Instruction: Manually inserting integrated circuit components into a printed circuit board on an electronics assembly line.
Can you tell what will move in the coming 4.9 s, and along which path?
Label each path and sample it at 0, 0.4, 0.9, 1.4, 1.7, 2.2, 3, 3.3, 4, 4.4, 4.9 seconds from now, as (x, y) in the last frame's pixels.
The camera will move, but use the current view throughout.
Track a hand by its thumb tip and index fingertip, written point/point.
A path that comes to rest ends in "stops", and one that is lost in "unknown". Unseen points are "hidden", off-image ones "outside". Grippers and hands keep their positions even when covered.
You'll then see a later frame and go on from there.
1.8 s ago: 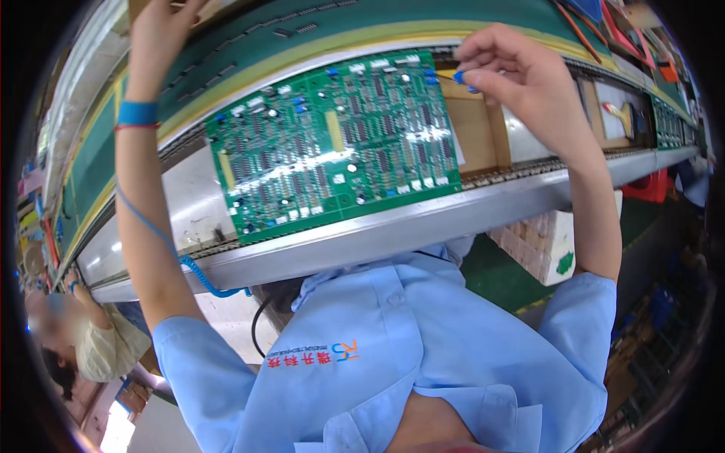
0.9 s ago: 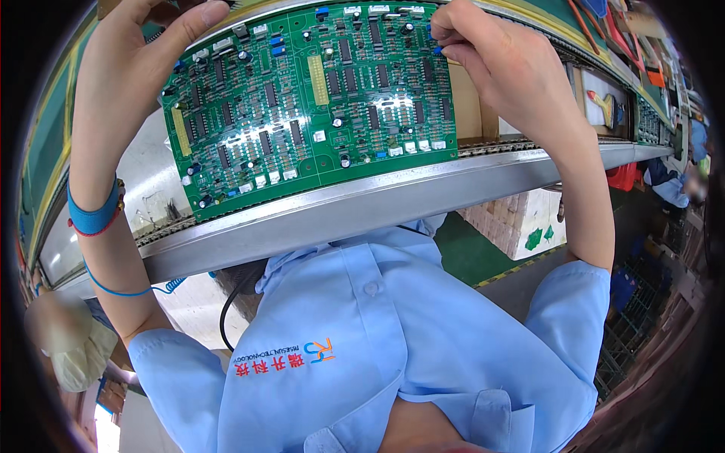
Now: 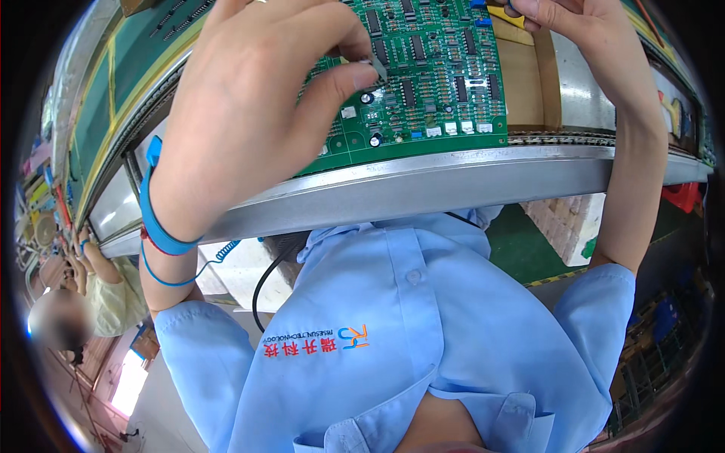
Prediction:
blue trimmer potentiometer: hidden hidden hidden hidden (500, 0) outside (496, 20) (489, 17) (502, 23) (492, 22) (389, 24)
small silver heatsink component: (377, 70) (370, 115) (367, 116) (376, 109) (374, 113) (369, 122) stops
small silver heatsink component: hidden hidden hidden hidden hidden hidden hidden (222, 140) (237, 153) (237, 152) (241, 157)
left hand: (336, 83)/(334, 59) (339, 118)/(340, 107) (347, 119)/(337, 112) (354, 112)/(355, 98) (352, 131)/(353, 118) unknown
right hand: (527, 7)/(520, 3) (503, 5)/outside outside outside (517, 0)/outside outside (485, 29)/(474, 5) (452, 39)/(432, 14) (459, 57)/(438, 31) (449, 53)/(427, 27) (354, 48)/(335, 31)

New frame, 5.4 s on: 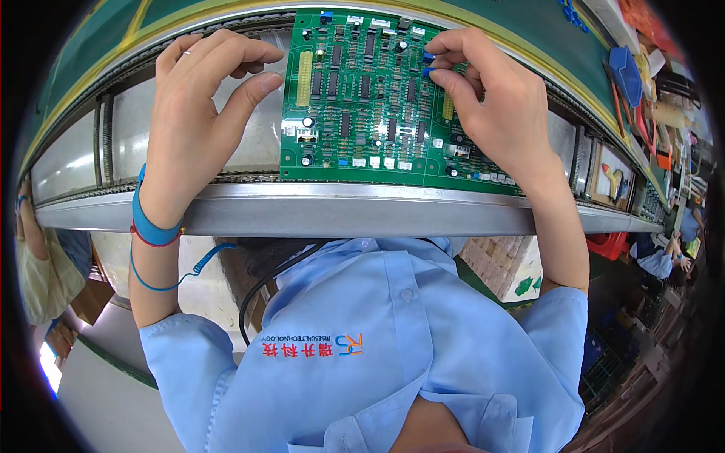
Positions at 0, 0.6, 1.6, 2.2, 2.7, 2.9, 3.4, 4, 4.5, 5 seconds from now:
blue trimmer potentiometer: (427, 74) (531, 132) stops
left hand: (268, 78)/(269, 58) (274, 79)/(267, 79) (343, 114)/(362, 90) (294, 129)/(305, 109) (292, 130)/(302, 114) (290, 128)/(301, 113) (290, 125)/(298, 114) (280, 126)/(294, 111) (284, 127)/(297, 110) (285, 124)/(291, 112)
right hand: (439, 72)/(436, 49) (455, 61)/(457, 43) outside (560, 156)/(564, 159) (558, 153)/(563, 157) (559, 154)/(564, 158) (557, 155)/(562, 159) (553, 152)/(558, 158) (553, 155)/(559, 158) (548, 156)/(553, 158)

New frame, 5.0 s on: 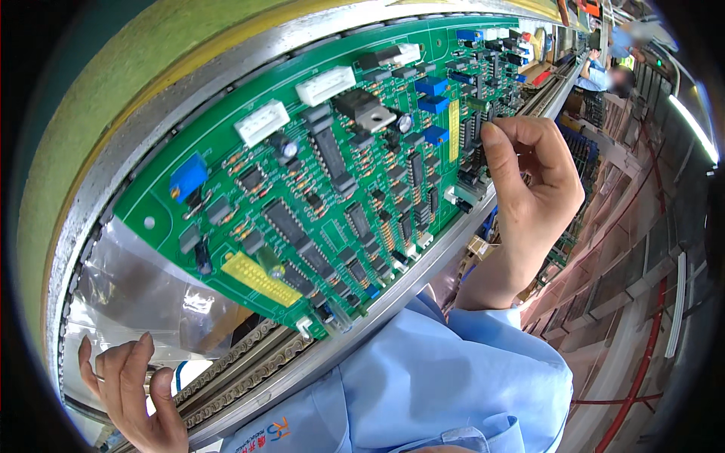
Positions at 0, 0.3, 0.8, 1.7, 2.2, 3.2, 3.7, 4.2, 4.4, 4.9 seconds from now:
black integrated circuit chip: (481, 129) (468, 130) (464, 140) (450, 146) (457, 147) (466, 142) (469, 135) (468, 131) stops
left hand: (157, 368)/(140, 339) (152, 356)/(146, 334) (154, 358)/(144, 335) (179, 361)/(169, 345) (206, 357)/(192, 323) (238, 328)/(218, 347) (233, 333)/(225, 340) (219, 323)/(210, 330) (213, 326)/(204, 337) (212, 326)/(203, 332)
right hand: (485, 130)/(495, 132) (470, 131)/(484, 134) (467, 139)/(483, 136) (453, 142)/(469, 140) (459, 142)/(475, 139) (467, 142)/(480, 136) (474, 135)/(485, 134) (470, 131)/(484, 131) stops

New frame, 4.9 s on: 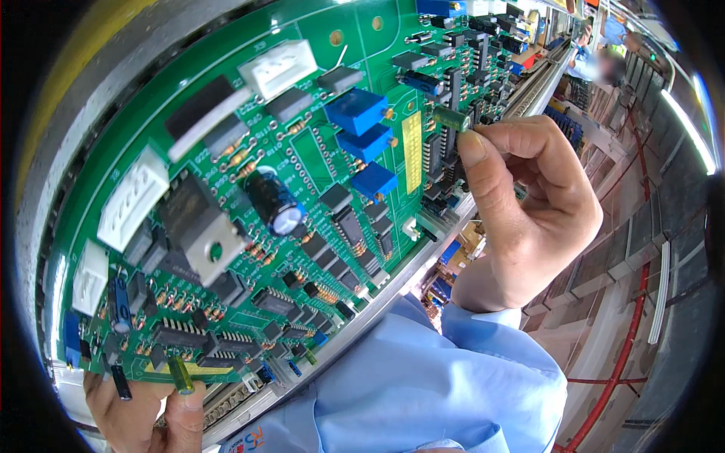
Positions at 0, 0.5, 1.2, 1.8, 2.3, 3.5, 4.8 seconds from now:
black integrated circuit chip: (457, 142) (460, 137) (460, 124) (449, 116) (429, 116) hidden (340, 125)
left hand: (182, 384)/(176, 383) (188, 380)/(179, 378) (178, 369)/(171, 372) (171, 358)/(165, 365) (165, 383)/(153, 380) (387, 112)/(418, 102) (282, 146)/(344, 131)
right hand: (463, 141)/(480, 142) (470, 138)/(483, 137) (463, 125)/(482, 122) (453, 118)/(472, 111) (496, 119)/(505, 113) (455, 159)/(479, 131) (422, 197)/(451, 168)

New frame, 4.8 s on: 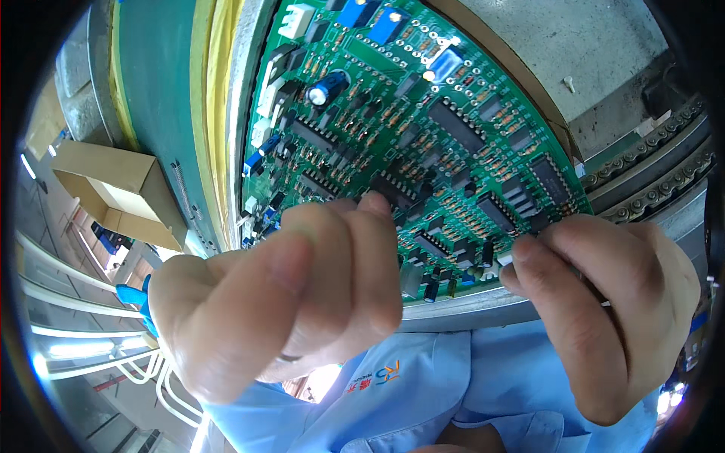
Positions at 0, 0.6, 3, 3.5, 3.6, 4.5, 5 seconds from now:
black integrated circuit chip: (356, 199) (348, 196) (372, 173) (371, 165) (375, 163) (375, 166) (365, 172)
left hand: (331, 209)/(352, 207) (337, 213)/(358, 201) (372, 216)/(405, 190) (364, 216)/(403, 189) (362, 216)/(403, 189) (385, 222)/(412, 183) (371, 229)/(394, 193)
right hand: (538, 275)/(546, 262) (506, 271)/(510, 240) unknown

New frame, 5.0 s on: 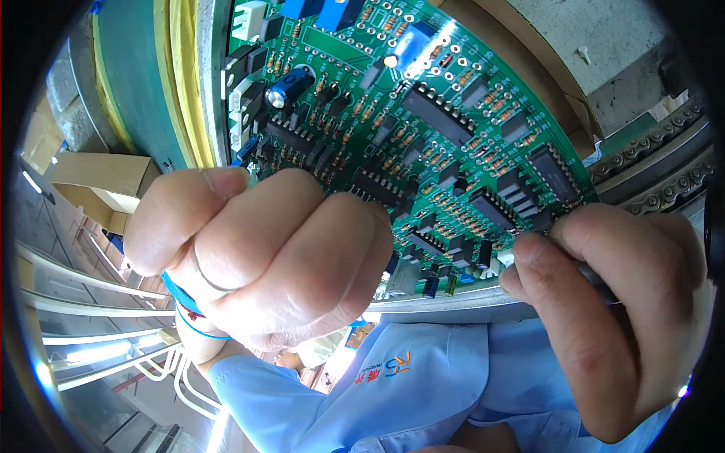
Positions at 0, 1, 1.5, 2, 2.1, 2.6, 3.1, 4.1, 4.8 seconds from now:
black integrated circuit chip: (356, 195) (366, 198) (344, 201) (342, 201) (339, 201) (340, 202) (359, 204) (357, 209) (363, 209)
left hand: (367, 252)/(388, 221) (349, 232)/(372, 218) (335, 212)/(366, 203) (334, 188)/(360, 202) (331, 192)/(359, 208) (342, 221)/(371, 208) (337, 222)/(357, 217) (343, 234)/(331, 206) (337, 240)/(338, 204)
right hand: (435, 237)/(422, 131) (533, 258)/(524, 240) (529, 271)/(526, 246) (523, 291)/(532, 250) (520, 292)/(527, 250) (520, 292)/(529, 247) (507, 288)/(515, 252) (490, 305)/(509, 241) (441, 390)/(523, 251)

